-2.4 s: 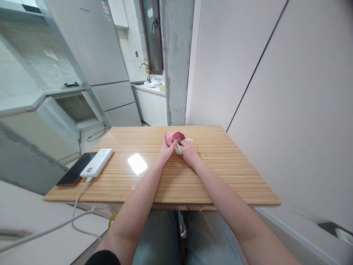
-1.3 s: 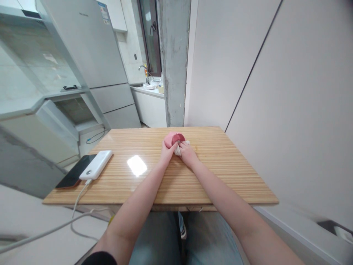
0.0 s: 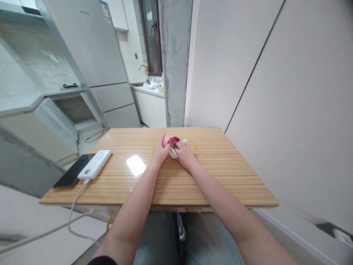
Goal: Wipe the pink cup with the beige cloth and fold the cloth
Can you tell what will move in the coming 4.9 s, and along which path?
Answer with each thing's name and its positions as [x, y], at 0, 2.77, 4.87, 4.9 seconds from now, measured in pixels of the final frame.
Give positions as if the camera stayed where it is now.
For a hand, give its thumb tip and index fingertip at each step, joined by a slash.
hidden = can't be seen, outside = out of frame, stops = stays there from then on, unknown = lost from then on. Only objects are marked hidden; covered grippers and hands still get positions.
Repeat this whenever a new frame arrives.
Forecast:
beige cloth: [175, 151] [180, 142] [178, 145] [178, 145]
left hand: [172, 142]/[165, 133] [168, 136]/[174, 135] [166, 138]/[163, 136] [167, 138]/[164, 136]
right hand: [174, 153]/[172, 150] [178, 149]/[175, 142] [176, 153]/[172, 148] [176, 153]/[173, 147]

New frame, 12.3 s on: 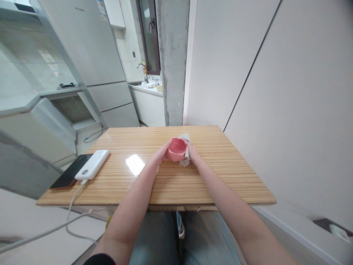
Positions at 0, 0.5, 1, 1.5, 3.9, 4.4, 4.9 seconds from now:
pink cup: [176, 149] [177, 148] [176, 143] [169, 139] [175, 147] [197, 142] [217, 137]
beige cloth: [186, 150] [187, 148] [186, 147] [179, 152] hidden [182, 154] [183, 150]
left hand: [172, 140]/[176, 145] [174, 140]/[178, 143] [168, 137]/[175, 141] [167, 137]/[168, 136] [169, 138]/[173, 140] unknown

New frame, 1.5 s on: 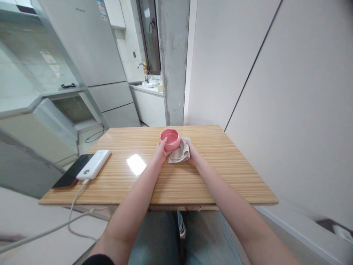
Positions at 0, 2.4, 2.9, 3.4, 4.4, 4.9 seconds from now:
pink cup: [170, 139] [176, 147] [198, 142] [218, 137] [221, 141] [221, 141]

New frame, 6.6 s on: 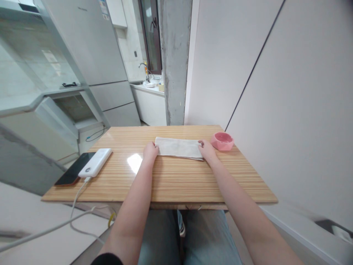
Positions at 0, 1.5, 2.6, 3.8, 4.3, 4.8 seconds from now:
beige cloth: [178, 148] [174, 147] [178, 149] [238, 166] stops
right hand: [200, 146]/[198, 142] [191, 151]/[191, 145] [192, 149]/[190, 142] [206, 150]/[203, 146] [182, 144]/[179, 141] [180, 146]/[177, 146]

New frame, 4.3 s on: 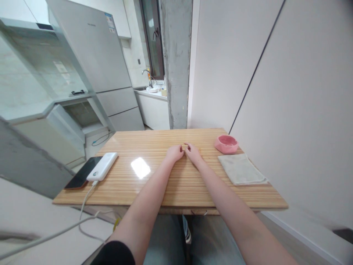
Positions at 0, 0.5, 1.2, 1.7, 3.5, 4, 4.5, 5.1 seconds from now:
pink cup: [227, 144] [227, 144] [223, 141] [176, 142] [128, 146] stops
beige cloth: [242, 169] [242, 169] [242, 169] [242, 169] [145, 162] [127, 168] stops
left hand: [182, 151]/[182, 152] [183, 151]/[184, 151] [183, 150]/[183, 151] [176, 151]/[175, 150] [135, 162]/[140, 148] [163, 160]/[164, 155] [185, 152]/[188, 150] [177, 148]/[180, 146]
right hand: [186, 148]/[183, 144] [184, 150]/[180, 149] [213, 142]/[213, 141] [179, 150]/[179, 146] [188, 145]/[188, 140] [190, 148]/[188, 144] [185, 150]/[182, 145] [185, 150]/[181, 148]

